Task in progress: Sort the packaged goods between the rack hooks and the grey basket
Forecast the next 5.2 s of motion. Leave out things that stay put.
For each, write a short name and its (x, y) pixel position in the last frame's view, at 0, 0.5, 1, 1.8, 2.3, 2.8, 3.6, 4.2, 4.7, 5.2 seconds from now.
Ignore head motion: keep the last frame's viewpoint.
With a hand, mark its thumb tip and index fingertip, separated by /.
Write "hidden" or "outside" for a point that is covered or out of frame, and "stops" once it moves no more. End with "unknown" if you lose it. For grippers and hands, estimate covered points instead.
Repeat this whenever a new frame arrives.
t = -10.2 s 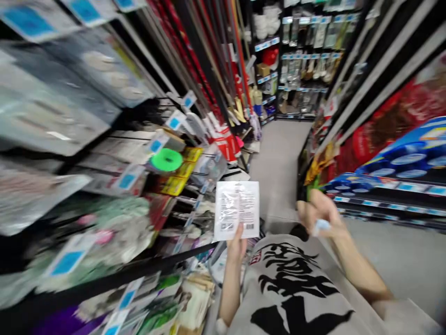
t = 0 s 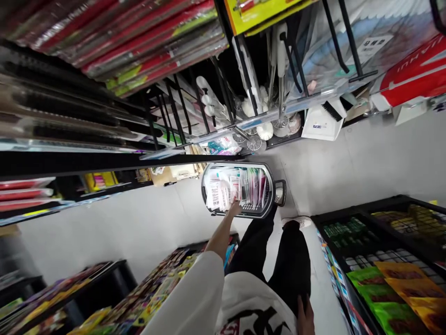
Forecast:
white packet with red print: (234, 188) (221, 197) (291, 256) hidden hidden hidden hidden hidden hidden hidden
left hand: (244, 205)/(242, 201) (238, 216)/(237, 214) (287, 268)/(280, 264) unknown

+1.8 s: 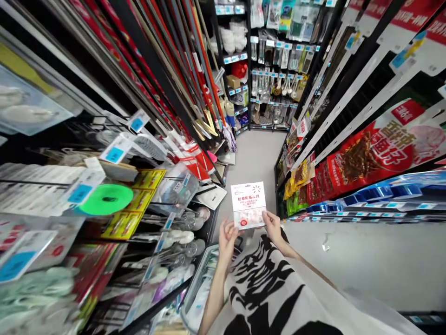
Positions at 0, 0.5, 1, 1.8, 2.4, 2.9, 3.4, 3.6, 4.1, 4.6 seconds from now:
white packet with red print: (249, 206) (242, 217) (249, 216) (251, 214) (251, 213) (244, 220) stops
left hand: (237, 228)/(230, 218) (229, 229)/(231, 228) (236, 229)/(238, 227) (238, 227)/(240, 226) (238, 227)/(235, 218) (247, 230)/(244, 219) (246, 235)/(241, 223) (250, 239)/(245, 226) stops
right hand: (263, 213)/(260, 220) (259, 219)/(265, 231) (265, 219)/(272, 231) (268, 215)/(266, 224) (268, 215)/(264, 217) (256, 223)/(251, 225) (257, 209)/(262, 204) stops

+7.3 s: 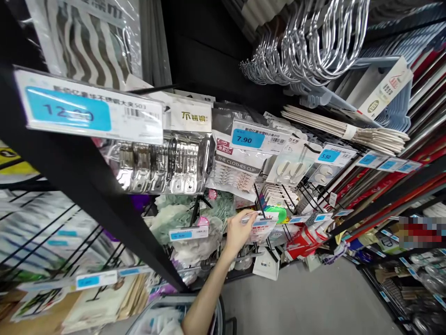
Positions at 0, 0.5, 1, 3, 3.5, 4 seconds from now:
white packet with red print: (259, 228) (256, 224) hidden hidden hidden (250, 196)
left hand: (254, 214)/(255, 215) (251, 204)/(251, 204) (249, 193)/(246, 185) unknown

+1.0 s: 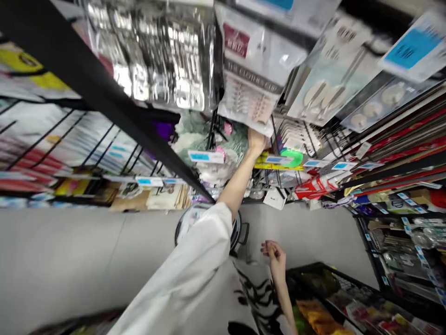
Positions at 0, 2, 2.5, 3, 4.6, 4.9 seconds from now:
white packet with red print: hidden hidden hidden (231, 245) (249, 276) (256, 262)
white packet with red print: hidden hidden hidden hidden (271, 279) (282, 271)
right hand: (269, 243)/(265, 244) (249, 281)/(247, 288) (251, 279)/(249, 284) unknown

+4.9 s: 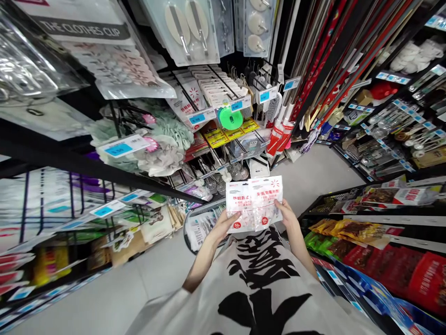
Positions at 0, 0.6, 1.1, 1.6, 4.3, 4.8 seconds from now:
white packet with red print: (240, 207) (244, 201) (199, 218) (207, 211) hidden hidden
white packet with red print: (266, 202) (284, 197) (283, 197) (277, 201) (311, 210) (313, 212)
left hand: (241, 213)/(242, 204) (241, 209)/(241, 201) (224, 200)/(229, 207) (230, 202)/(228, 211) unknown
right hand: (275, 201)/(274, 199) (290, 200)/(286, 198) (288, 201)/(285, 197) (279, 204)/(277, 198) (304, 201)/(300, 203) (306, 202)/(299, 198)

